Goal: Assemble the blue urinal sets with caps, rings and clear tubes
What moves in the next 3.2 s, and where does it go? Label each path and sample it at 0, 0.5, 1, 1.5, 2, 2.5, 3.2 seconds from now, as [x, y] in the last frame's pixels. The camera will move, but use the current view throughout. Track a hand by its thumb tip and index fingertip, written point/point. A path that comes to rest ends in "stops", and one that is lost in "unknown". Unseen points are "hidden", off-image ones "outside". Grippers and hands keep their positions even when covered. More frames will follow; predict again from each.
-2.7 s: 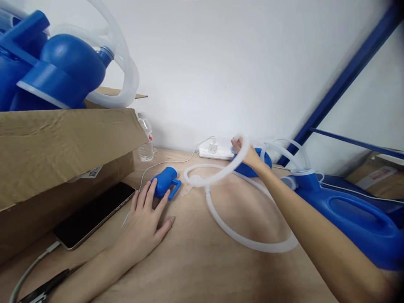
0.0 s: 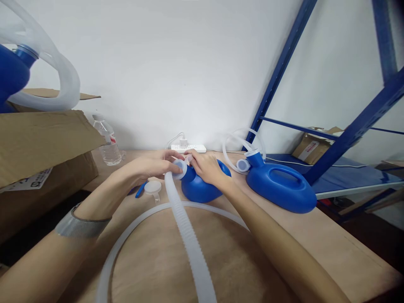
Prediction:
clear corrugated tube: [180, 215] [143, 218] [115, 205] [142, 207] [169, 208] stops
left hand: [187, 171]/[185, 160] [191, 177]/[181, 171] [156, 194]/[158, 180] [157, 178]/[160, 160] [191, 176]/[177, 180] [189, 177]/[176, 177] [188, 174]/[172, 175]
right hand: [191, 158]/[185, 153] [186, 159]/[187, 159] [187, 158]/[190, 166] [188, 157]/[190, 164] [189, 160]/[188, 164] [189, 159]/[192, 167] [189, 161]/[191, 168]

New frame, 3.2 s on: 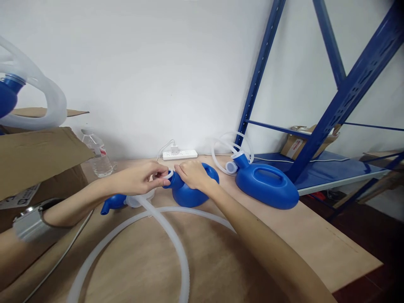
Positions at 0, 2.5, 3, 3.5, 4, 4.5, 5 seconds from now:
blue urinal jug: [194, 189] [191, 180] [191, 180] [199, 185] [203, 199] stops
clear corrugated tube: [155, 212] [81, 251] [77, 180] [106, 182] [131, 183] stops
white plastic ring: [169, 175] [102, 219] [85, 203] [141, 185] [177, 172] [174, 187] [171, 186]
left hand: [173, 179]/[159, 181] [83, 213]/[106, 219] [71, 196]/[72, 208] unknown
right hand: [177, 166]/[181, 172] [90, 252]/[100, 224] [102, 182]/[87, 171] [187, 177]/[190, 169] [182, 206]/[189, 185] [176, 200]/[179, 176] [174, 202]/[174, 173]

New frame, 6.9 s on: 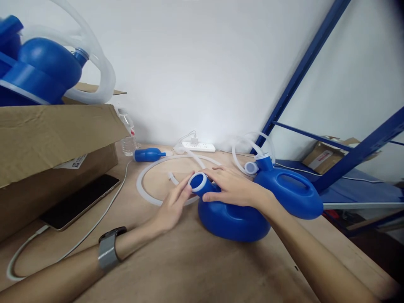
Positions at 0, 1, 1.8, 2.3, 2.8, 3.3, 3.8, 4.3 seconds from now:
blue urinal jug: [234, 215] [242, 206] [247, 197] stops
blue funnel cup with handle: [149, 155] [149, 155] [141, 154] [149, 154] [159, 173] [172, 196] [165, 225] [160, 236]
clear corrugated tube: [174, 173] [174, 173] [174, 173] [174, 173] [184, 185] [178, 176] stops
white plastic ring: [198, 182] [221, 187] [225, 182] stops
white plastic ring: hidden hidden hidden hidden [149, 194] [190, 202] [180, 222] [189, 227]
left hand: [194, 186]/[198, 174] [189, 163]/[191, 165] [170, 157]/[167, 153] [169, 143]/[164, 143] [178, 145]/[173, 155] [164, 173]/[163, 178] [169, 233]/[180, 195] [169, 251]/[178, 222]
right hand: [198, 199]/[197, 180] [217, 184]/[219, 185] [171, 209]/[172, 191] [175, 208]/[176, 198] [174, 210]/[176, 202] [192, 191]/[181, 186] [180, 209]/[167, 202] [187, 211]/[177, 202]

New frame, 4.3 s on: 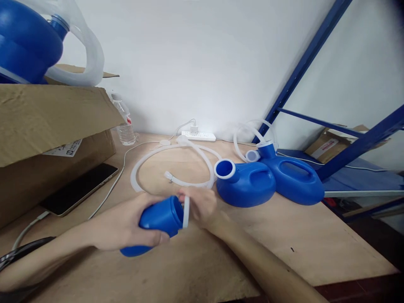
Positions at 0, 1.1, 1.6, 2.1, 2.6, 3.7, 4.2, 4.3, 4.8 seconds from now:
blue funnel cup with handle: [157, 221] [175, 203] [167, 198] [172, 206] [170, 204] [179, 217] [186, 212] stops
white plastic ring: [186, 212] [191, 195] [184, 179] [185, 185] [184, 184] [185, 181] [187, 178] stops
left hand: [167, 234]/[176, 208] [183, 210]/[193, 180] [186, 198]/[187, 170] [188, 204]/[186, 179] [187, 200]/[184, 176] [174, 142]/[165, 134] [165, 144]/[162, 143] [166, 145]/[162, 144] [168, 147]/[163, 145]
right hand: [185, 197]/[174, 188] [182, 187]/[189, 181] [189, 184]/[181, 163] [186, 193]/[179, 171] [182, 189]/[175, 171] [184, 183]/[183, 170] [192, 186]/[185, 171] [193, 185]/[185, 171] [195, 182]/[186, 169]

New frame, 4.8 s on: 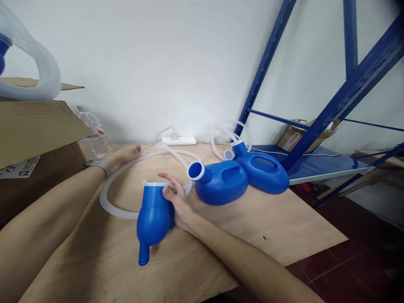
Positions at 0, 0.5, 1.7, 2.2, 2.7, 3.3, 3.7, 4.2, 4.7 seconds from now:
blue funnel cup with handle: [153, 218] [151, 217] [150, 224] [147, 226] [138, 232] [136, 234] [133, 223] [141, 224] [145, 225]
clear cap with strap: [143, 152] [154, 168] [145, 200] [137, 206] [124, 215] [122, 220] [113, 209] [119, 221] [123, 225]
white plastic ring: [156, 183] [155, 187] [146, 205] [143, 209] [132, 220] [132, 226] [123, 212] [130, 223] [132, 226]
left hand: [147, 155]/[141, 154] [158, 153]/[153, 152] [148, 206]/[158, 179] [136, 220]/[151, 188] [150, 242]/[142, 197] [143, 248]/[142, 205] [141, 236]/[132, 189] [148, 225]/[159, 195] [151, 222]/[162, 200]
right hand: [161, 187]/[159, 175] [154, 192]/[159, 173] [135, 218]/[166, 162] [131, 226]/[151, 169] [147, 201]/[141, 196] [147, 207]/[143, 203] [157, 186]/[149, 190] [156, 190]/[153, 191] [165, 182]/[153, 191]

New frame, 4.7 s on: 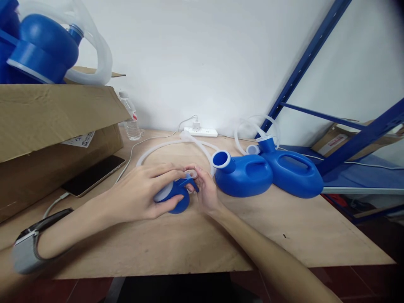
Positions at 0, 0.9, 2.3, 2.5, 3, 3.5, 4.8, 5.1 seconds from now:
clear cap with strap: [164, 190] [167, 196] [183, 175] [184, 175] [174, 173] [164, 171] stops
left hand: [182, 194]/[193, 178] [184, 195]/[187, 185] [185, 195]/[185, 182] [186, 195]/[184, 186] [183, 187]/[188, 172] [190, 196]/[183, 176] [188, 201]/[186, 175] [189, 202]/[186, 174]
right hand: [194, 164]/[181, 171] [185, 171]/[191, 176] [189, 172]/[185, 174] [188, 171]/[185, 175] [185, 168]/[183, 173] [189, 171]/[188, 171] [189, 173]/[191, 175] [189, 174]/[191, 177]

